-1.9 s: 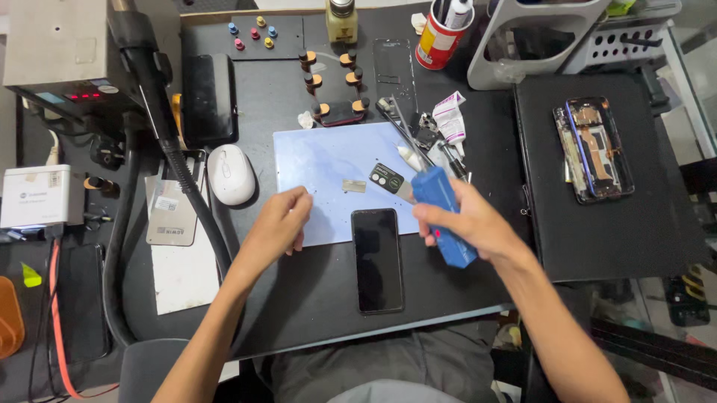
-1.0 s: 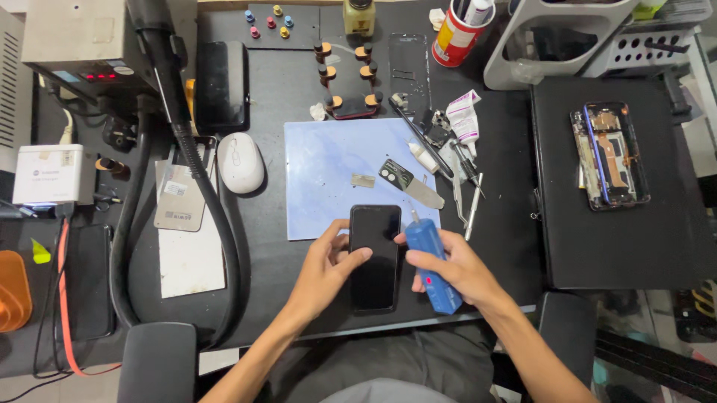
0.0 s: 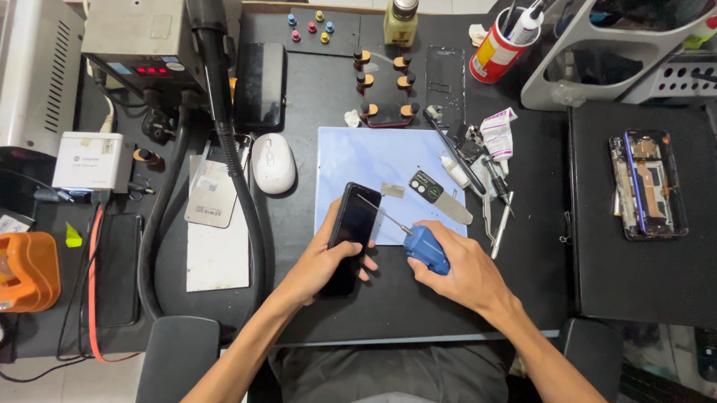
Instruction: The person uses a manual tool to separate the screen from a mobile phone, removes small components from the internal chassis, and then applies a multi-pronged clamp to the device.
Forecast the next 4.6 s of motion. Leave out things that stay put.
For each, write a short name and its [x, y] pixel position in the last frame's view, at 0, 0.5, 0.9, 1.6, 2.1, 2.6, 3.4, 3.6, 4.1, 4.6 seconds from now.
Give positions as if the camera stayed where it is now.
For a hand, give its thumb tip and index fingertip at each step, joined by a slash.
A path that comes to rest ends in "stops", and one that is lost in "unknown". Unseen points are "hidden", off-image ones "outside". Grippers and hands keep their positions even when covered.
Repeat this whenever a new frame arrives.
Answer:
left hand: [357, 248]/[355, 193] [362, 254]/[367, 202] [362, 256]/[368, 203] [360, 255]/[362, 202] [360, 254]/[362, 201] [359, 252]/[360, 199] [359, 253]/[363, 200] [359, 252]/[362, 200] [360, 255]/[365, 201] [359, 254]/[367, 202]
right hand: [412, 263]/[417, 226] [419, 259]/[428, 226] [420, 258]/[430, 227] [418, 265]/[425, 233] [418, 263]/[427, 232] [418, 261]/[428, 231] [413, 271]/[421, 243] [414, 274]/[421, 245] [414, 269]/[420, 241] [416, 267]/[422, 237]

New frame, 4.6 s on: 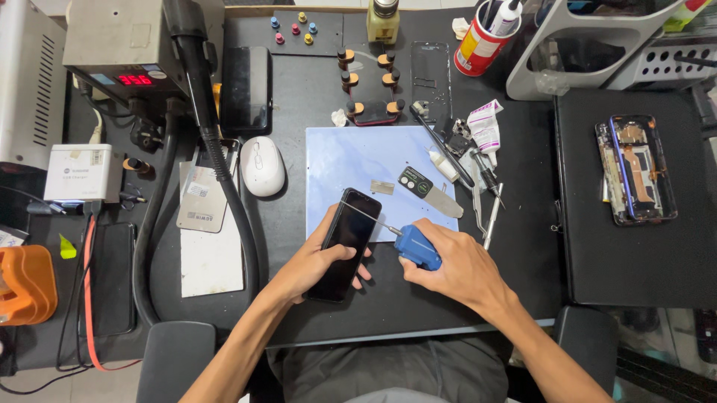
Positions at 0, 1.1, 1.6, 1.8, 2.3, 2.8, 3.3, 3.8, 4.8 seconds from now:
black smartphone: [343, 245] [341, 243] [341, 243] [341, 243] [340, 243] [340, 242] [338, 239] [338, 236] [333, 233]
blue rotary tool with thin metal rod: [419, 249] [418, 252] [415, 254] [415, 253] [412, 259] [411, 258] [411, 260] [409, 253] [394, 274]
left hand: [350, 253]/[356, 200] [349, 252]/[353, 198] [348, 251]/[353, 198] [349, 251]/[352, 198] [348, 251]/[352, 199] [348, 252]/[350, 198] [300, 201]/[356, 201] [285, 197]/[353, 198] [281, 194]/[346, 193]
right hand: [407, 263]/[412, 233] [405, 269]/[414, 241] [402, 273]/[412, 246] [402, 272]/[411, 244] [401, 279]/[407, 252] [399, 277]/[408, 249] [399, 280]/[407, 251] [398, 269]/[404, 241] [385, 295]/[388, 263]

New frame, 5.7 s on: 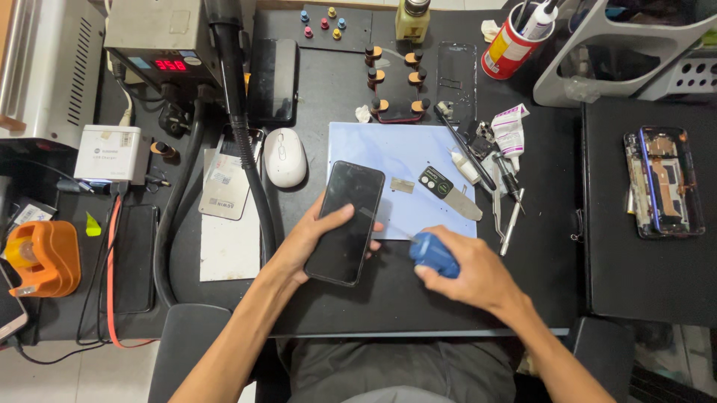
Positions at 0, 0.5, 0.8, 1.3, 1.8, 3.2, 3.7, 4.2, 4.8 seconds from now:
black smartphone: [345, 224] [347, 234] [344, 230] [339, 224] [335, 223] [329, 214] [327, 212] [328, 210] [318, 201]
blue rotary tool with thin metal rod: [436, 255] [454, 246] [452, 250] [444, 258] [440, 262] [433, 274] stops
left hand: [351, 208]/[363, 189] [357, 227]/[365, 197] [355, 223]/[362, 191] [351, 217]/[357, 186] [347, 214]/[352, 185] [339, 204]/[342, 177] [337, 202]/[341, 175] [339, 201]/[341, 174] [325, 189]/[324, 168]
right hand: [420, 272]/[421, 242] [439, 260]/[447, 223] [438, 268]/[440, 234] [433, 274]/[433, 238] [431, 280]/[426, 245] [425, 295]/[419, 258] [425, 297]/[418, 261] [424, 290]/[418, 253] [422, 294]/[413, 261]

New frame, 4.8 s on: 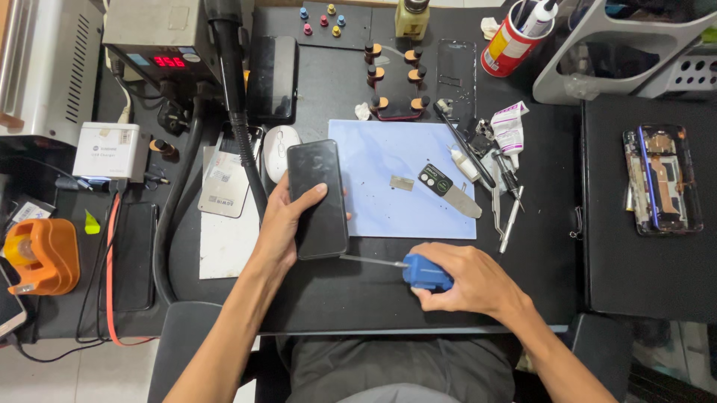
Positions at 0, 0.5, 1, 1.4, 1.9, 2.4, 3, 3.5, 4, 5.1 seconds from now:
black smartphone: [318, 199] [317, 191] [316, 185] [312, 184] [312, 185] [313, 186] [313, 187] [312, 187] [315, 188] [328, 282]
blue rotary tool with thin metal rod: [428, 273] [443, 261] [437, 264] [434, 266] [433, 267] [423, 272] [411, 281] [410, 279] [413, 280] [475, 264]
left hand: [326, 186]/[325, 165] [328, 201]/[311, 165] [341, 211]/[309, 163] [343, 212]/[304, 161] [343, 212]/[305, 160] [341, 210]/[307, 162] [339, 209]/[307, 165] [338, 209]/[306, 163] [340, 211]/[306, 165] [366, 273]/[372, 277]
right hand: [422, 293]/[413, 259] [425, 274]/[433, 237] [419, 276]/[428, 245] [417, 275]/[425, 245] [417, 276]/[424, 249] [409, 284]/[416, 253] [398, 296]/[403, 259] [397, 293]/[403, 258] [399, 293]/[403, 258] [462, 284]/[455, 244]

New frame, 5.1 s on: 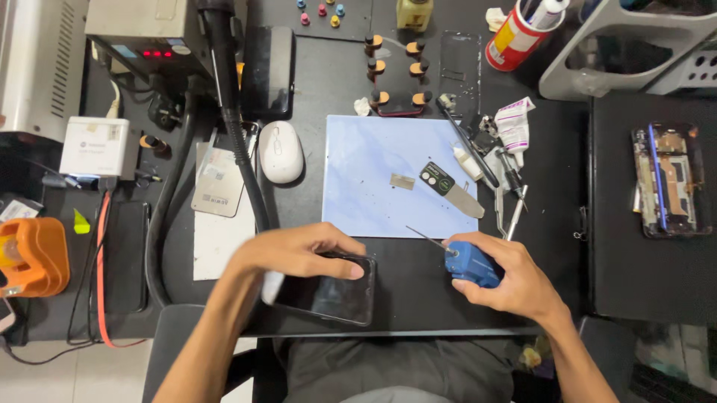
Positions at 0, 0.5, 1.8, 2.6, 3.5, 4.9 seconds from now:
black smartphone: [320, 285] [314, 271] [311, 271] [307, 266] [307, 255] [306, 239]
blue rotary tool with thin metal rod: [472, 264] [460, 277] [454, 278] [454, 278] [442, 289] [440, 289]
left hand: [360, 276]/[366, 280] [355, 270]/[344, 265] [352, 271]/[329, 267] [348, 266]/[331, 263] [349, 252]/[341, 255] [346, 236]/[355, 228]
right hand: [458, 285]/[450, 244] [447, 290]/[443, 250] [443, 292]/[440, 255] [440, 291]/[439, 252] [432, 300]/[427, 264] [430, 303]/[425, 264]

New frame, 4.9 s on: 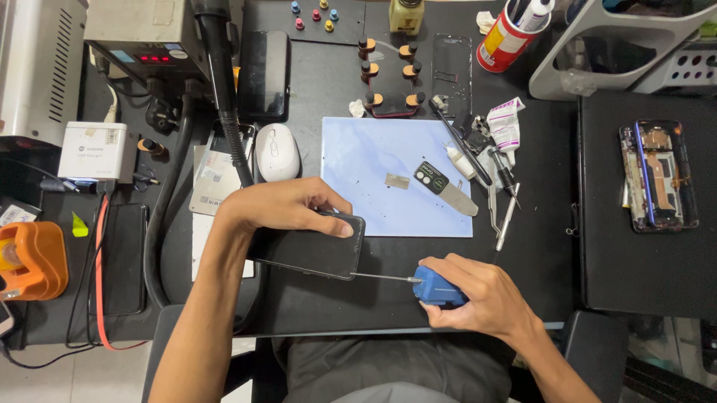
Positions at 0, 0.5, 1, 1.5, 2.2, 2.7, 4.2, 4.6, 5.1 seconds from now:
black smartphone: [306, 240] [318, 221] [332, 253] [334, 266] [333, 266] [331, 264] [331, 261] [340, 246] [348, 241]
blue rotary tool with thin metal rod: [439, 288] [440, 284] [467, 256] [455, 267] [453, 269] [448, 272] [448, 272] [448, 275] [413, 302]
left hand: [345, 236]/[354, 228] [349, 199]/[350, 194] [352, 214]/[353, 209] [361, 237]/[371, 230] [360, 240]/[369, 235] [358, 237]/[368, 231] [356, 231]/[366, 226] [358, 218]/[365, 205] [365, 229]/[365, 206]
right hand: [430, 302]/[423, 263] [430, 297]/[426, 258] [448, 272]/[452, 230] [440, 280]/[443, 241] [437, 284]/[441, 243] [434, 287]/[437, 249] [433, 287]/[437, 248] [431, 282]/[427, 256] [396, 308]/[399, 291]

